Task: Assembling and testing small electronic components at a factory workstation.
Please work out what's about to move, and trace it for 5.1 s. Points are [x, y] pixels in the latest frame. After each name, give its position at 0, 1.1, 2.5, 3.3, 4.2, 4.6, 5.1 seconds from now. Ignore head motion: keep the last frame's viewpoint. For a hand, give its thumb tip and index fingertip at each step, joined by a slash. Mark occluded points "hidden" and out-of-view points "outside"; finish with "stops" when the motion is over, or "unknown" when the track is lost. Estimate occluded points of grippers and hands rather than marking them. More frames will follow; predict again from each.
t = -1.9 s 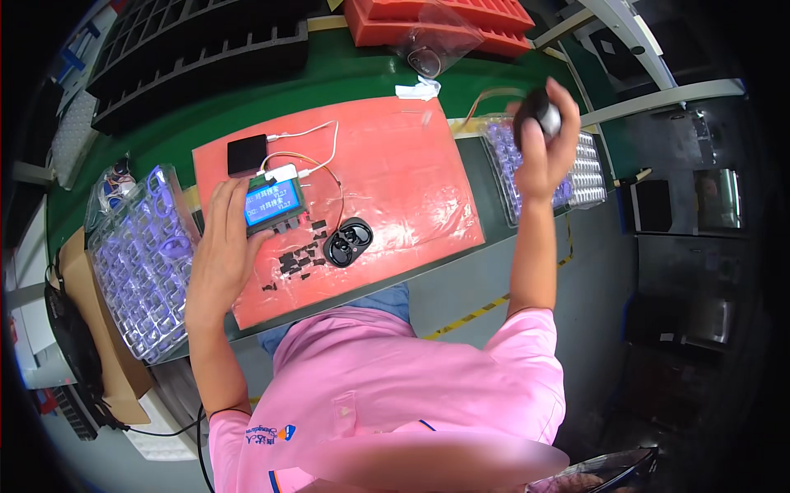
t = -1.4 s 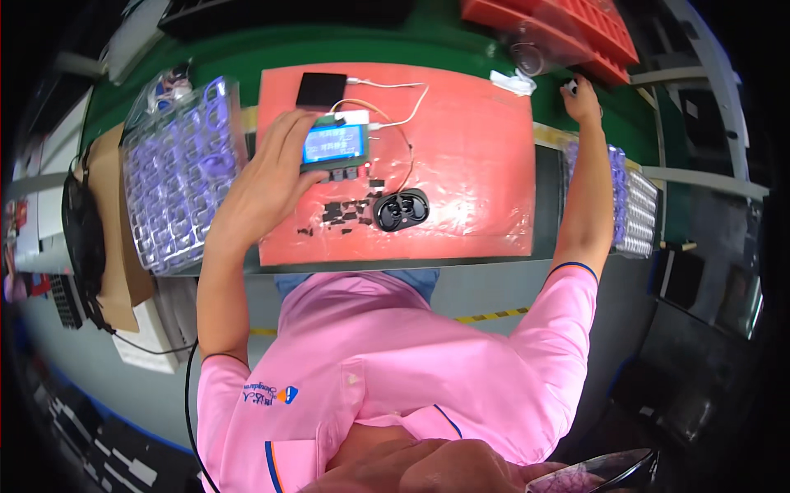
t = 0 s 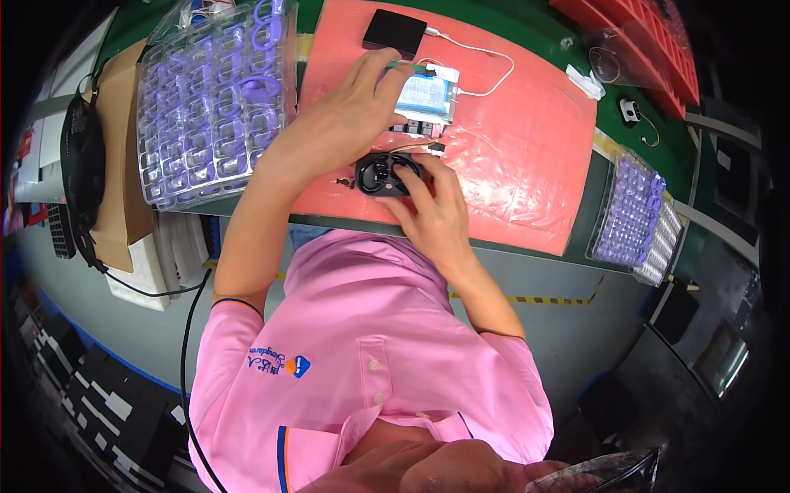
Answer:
tester with blue LCD screen: [420, 99] [401, 96] stops
clear tray of purple earbuds: [216, 108] [216, 108] [218, 108] [203, 114] [202, 116] [200, 119] [192, 116]
left hand: [395, 115]/[406, 69] [375, 199]/[374, 154] [157, 184]/[159, 169] [140, 201]/[134, 197] [192, 190]/[170, 195] [206, 195]/[182, 201] [205, 202]/[181, 204]
right hand: [387, 202]/[402, 169] [392, 203]/[408, 161] [277, 213]/[314, 133] [321, 204]/[331, 170] outside outside outside

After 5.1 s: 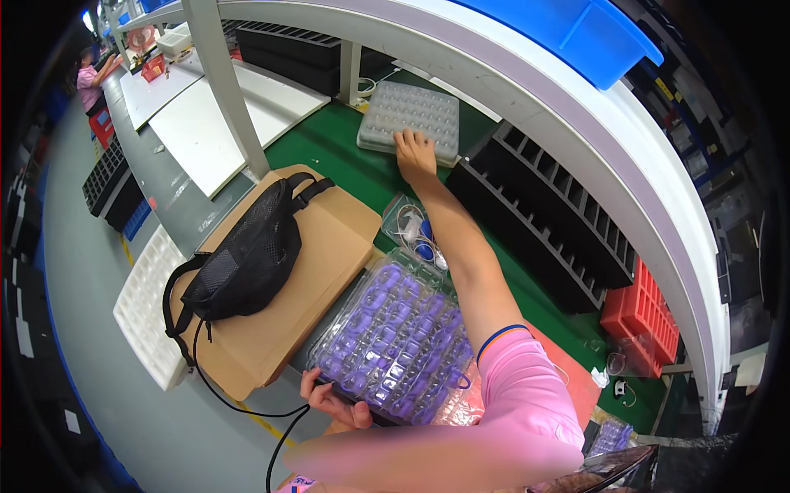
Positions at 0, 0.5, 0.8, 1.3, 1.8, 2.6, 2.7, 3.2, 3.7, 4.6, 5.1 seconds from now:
empty clear plastic tray: [411, 118] [417, 102] [437, 107] [548, 282] [528, 431] [557, 459] [561, 453] [560, 439] [553, 436] stops
purple ear-hook earbud: [459, 376] [459, 376] [459, 376] [459, 376] [459, 376] [459, 376] [459, 376] [459, 376] [459, 376] [457, 376] [515, 406]
left hand: [363, 402]/[327, 385] [360, 398]/[325, 383] [361, 397]/[328, 381] [373, 435]/[351, 424] [458, 455]/[470, 418] [457, 468]/[459, 459] [440, 465]/[442, 462] [464, 446]/[468, 443] [470, 440]/[483, 416] [423, 398]/[429, 396] [463, 351]/[476, 338]
right hand: [398, 147]/[396, 138] [393, 120]/[406, 107] [414, 156]/[434, 137] [506, 341]/[524, 337] [455, 475]/[478, 473] [560, 490]/[561, 480] [558, 485]/[558, 477] [549, 474]/[546, 470] [529, 475]/[523, 480] [468, 393]/[480, 378] [528, 407]/[534, 400]

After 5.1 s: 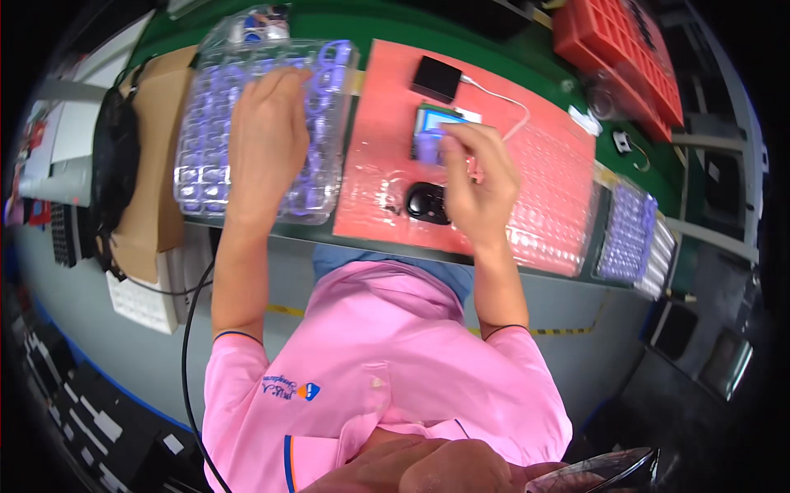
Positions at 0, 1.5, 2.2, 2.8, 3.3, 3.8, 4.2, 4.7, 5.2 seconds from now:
purple ear-hook earbud: [430, 147] [444, 210] [436, 205] [438, 205] [435, 206] [437, 206] [437, 209] [466, 206] [546, 151]
purple ear-hook earbud: hidden [420, 204] [425, 206] [423, 205] [422, 207] [421, 205] [419, 207] [410, 201] [504, 152]
left hand: [299, 94]/[307, 73] [405, 205]/[405, 193] [419, 218]/[425, 195] [418, 218]/[424, 195] [416, 219]/[423, 197] [418, 217]/[422, 192] [418, 221]/[424, 193] [405, 215]/[410, 193] [488, 159]/[505, 140]
right hand: [449, 142]/[450, 126] [466, 216]/[466, 200] [435, 211]/[441, 195] [434, 212]/[441, 197] [436, 214]/[440, 198] [433, 215]/[441, 196] [431, 212]/[441, 196] [462, 215]/[469, 201] [549, 159]/[554, 145]

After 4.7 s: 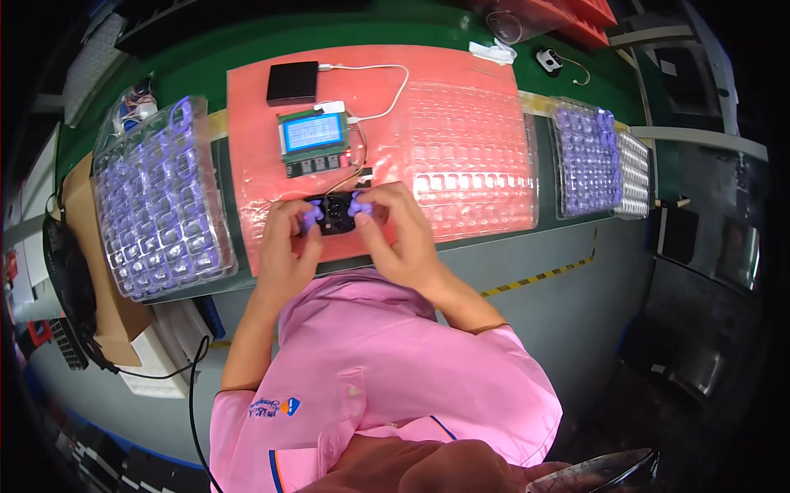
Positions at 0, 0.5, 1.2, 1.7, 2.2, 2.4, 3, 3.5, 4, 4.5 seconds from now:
purple ear-hook earbud: [359, 206] [448, 103] stops
purple ear-hook earbud: [311, 217] [380, 129] [434, 101] [427, 105] [435, 104] [436, 104] [427, 101] stops
left hand: [314, 231]/[308, 209] [365, 146]/[375, 116] [412, 106]/[429, 90] [415, 114]/[430, 94] [411, 120]/[432, 94] [411, 121]/[434, 92] [381, 142]/[401, 121] [203, 195]/[207, 172] [171, 205]/[167, 185] [161, 205]/[155, 185]
right hand: [362, 215]/[363, 198] [457, 110]/[457, 92] [462, 115]/[452, 96] [461, 116]/[455, 99] [461, 114]/[454, 99] [462, 112]/[455, 99] [502, 106]/[513, 108] [634, 176]/[636, 180] [616, 197]/[619, 205] [608, 196]/[610, 205]

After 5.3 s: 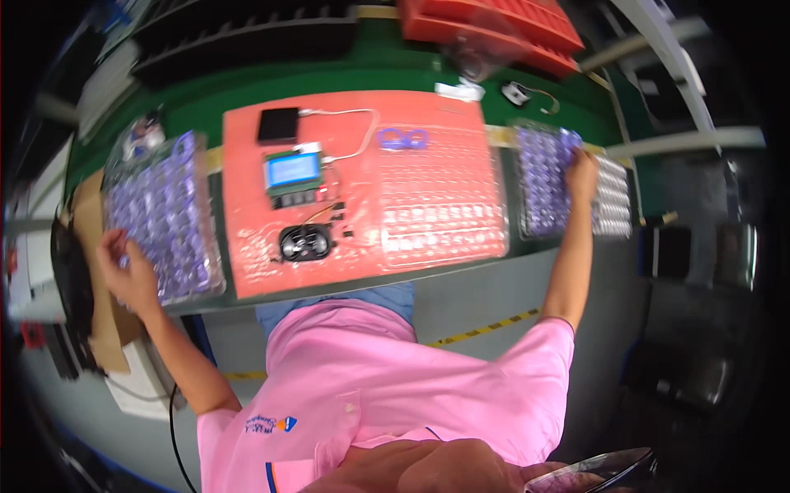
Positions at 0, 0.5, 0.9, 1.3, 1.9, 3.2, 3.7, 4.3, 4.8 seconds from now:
purple ear-hook earbud: [184, 148] [184, 148] [200, 136] [230, 168] [300, 238] [309, 240] stops
purple ear-hook earbud: [571, 143] [589, 154] [523, 144] [343, 226] [323, 237] stops
left hand: [126, 240]/[118, 229] [155, 171]/[153, 155] [190, 136]/[187, 126] [220, 166]/[217, 156] [290, 239]/[290, 229] [306, 253]/[303, 230] stops
right hand: [576, 157]/[574, 148] [597, 157]/[599, 152] [530, 150]/[533, 142] [362, 215]/[356, 207] [339, 235]/[330, 221] [325, 244]/[322, 224] [325, 245]/[322, 225] stops

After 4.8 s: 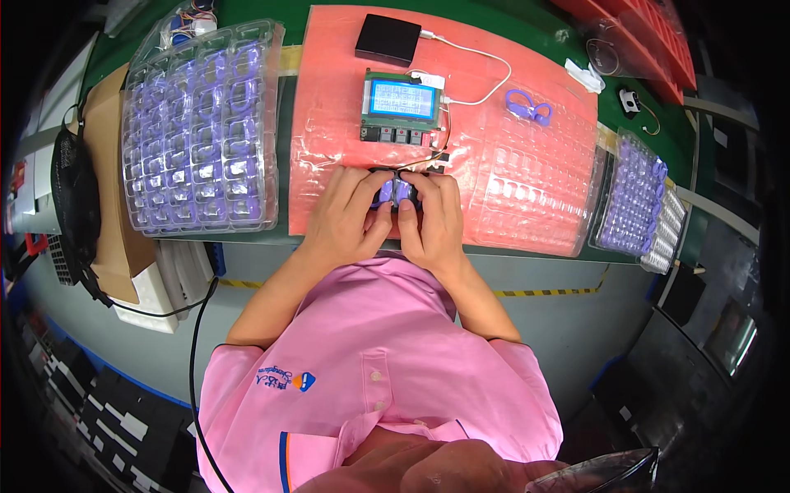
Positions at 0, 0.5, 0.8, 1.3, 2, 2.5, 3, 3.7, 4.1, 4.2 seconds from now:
purple ear-hook earbud: [386, 191] [387, 187] [400, 191] [401, 188] [395, 186] [391, 171] [389, 173] [389, 180] [411, 194] [407, 191]
purple ear-hook earbud: [402, 191] [404, 185] [419, 188] [423, 181] [434, 171] [440, 166] [448, 160] [459, 167] [483, 184] [490, 188]
left hand: [384, 205]/[388, 173] [387, 201]/[390, 169] [403, 205]/[401, 174] [406, 200]/[402, 176] [398, 196]/[396, 179] [391, 182]/[396, 157] [388, 186]/[395, 162] [387, 193]/[395, 170] [402, 203]/[415, 179] [397, 201]/[410, 174]
right hand: [407, 202]/[409, 173] [409, 198]/[411, 172] [411, 197]/[416, 173] [415, 187]/[424, 167] [429, 184]/[440, 170] [443, 175]/[446, 162] [451, 172]/[456, 155] [460, 180]/[466, 160] [479, 198]/[493, 179] [482, 195]/[499, 176]

